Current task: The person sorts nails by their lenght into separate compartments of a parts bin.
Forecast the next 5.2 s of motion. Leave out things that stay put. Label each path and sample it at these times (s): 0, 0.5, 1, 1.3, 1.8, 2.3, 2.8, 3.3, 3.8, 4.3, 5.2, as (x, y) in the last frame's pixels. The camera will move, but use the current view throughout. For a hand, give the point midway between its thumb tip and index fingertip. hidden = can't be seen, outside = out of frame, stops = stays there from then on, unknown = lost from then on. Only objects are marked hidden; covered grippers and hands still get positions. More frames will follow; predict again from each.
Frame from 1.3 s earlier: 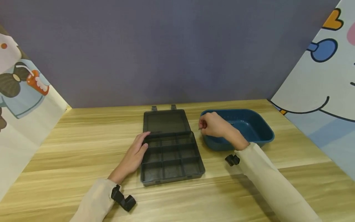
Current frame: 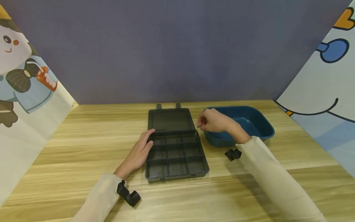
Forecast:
thin silver nail: (199, 128) (193, 133) (184, 136) (184, 138) (176, 141) (172, 146) (172, 146) (171, 154) stops
right hand: (202, 128) (196, 133) (187, 137) (187, 139) (178, 141) (175, 147) (175, 147) (177, 144) (195, 134) (217, 125) (223, 122)

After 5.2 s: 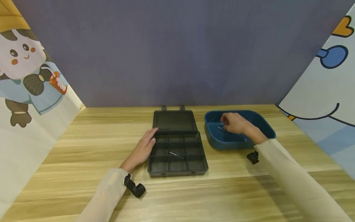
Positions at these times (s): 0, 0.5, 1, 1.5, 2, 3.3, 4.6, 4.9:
thin silver nail: hidden hidden (221, 129) (220, 130) (221, 130) (224, 128) (210, 127) (203, 130)
right hand: (225, 125) (225, 127) (225, 130) (225, 131) (225, 131) (228, 128) (213, 128) (206, 131)

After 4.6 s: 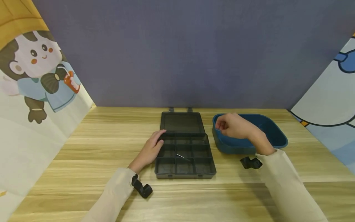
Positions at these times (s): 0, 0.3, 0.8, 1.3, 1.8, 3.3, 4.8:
thin silver nail: (218, 129) (210, 132) (198, 138) (189, 141) (185, 143) (181, 153) (184, 154)
right hand: (221, 130) (214, 134) (201, 139) (191, 142) (188, 145) (183, 150) (222, 133)

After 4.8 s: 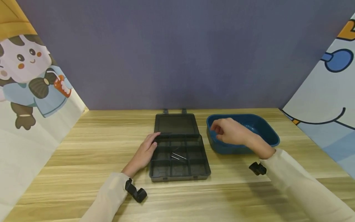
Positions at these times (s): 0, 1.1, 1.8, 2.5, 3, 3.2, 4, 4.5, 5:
thin silver nail: hidden hidden hidden hidden (221, 139) (221, 138) (222, 133) (221, 132) (216, 132)
right hand: (216, 134) (227, 133) (227, 137) (227, 140) (227, 141) (226, 140) (229, 134) (228, 133) (222, 134)

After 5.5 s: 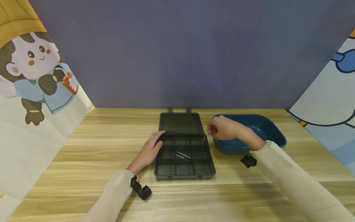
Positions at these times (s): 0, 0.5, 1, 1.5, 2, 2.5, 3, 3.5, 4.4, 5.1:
thin silver nail: (210, 134) (200, 139) (190, 141) (184, 144) (180, 147) (182, 156) stops
right hand: (216, 136) (204, 140) (195, 143) (188, 146) (184, 149) (183, 150) (183, 149) (190, 147) (206, 142) (222, 137)

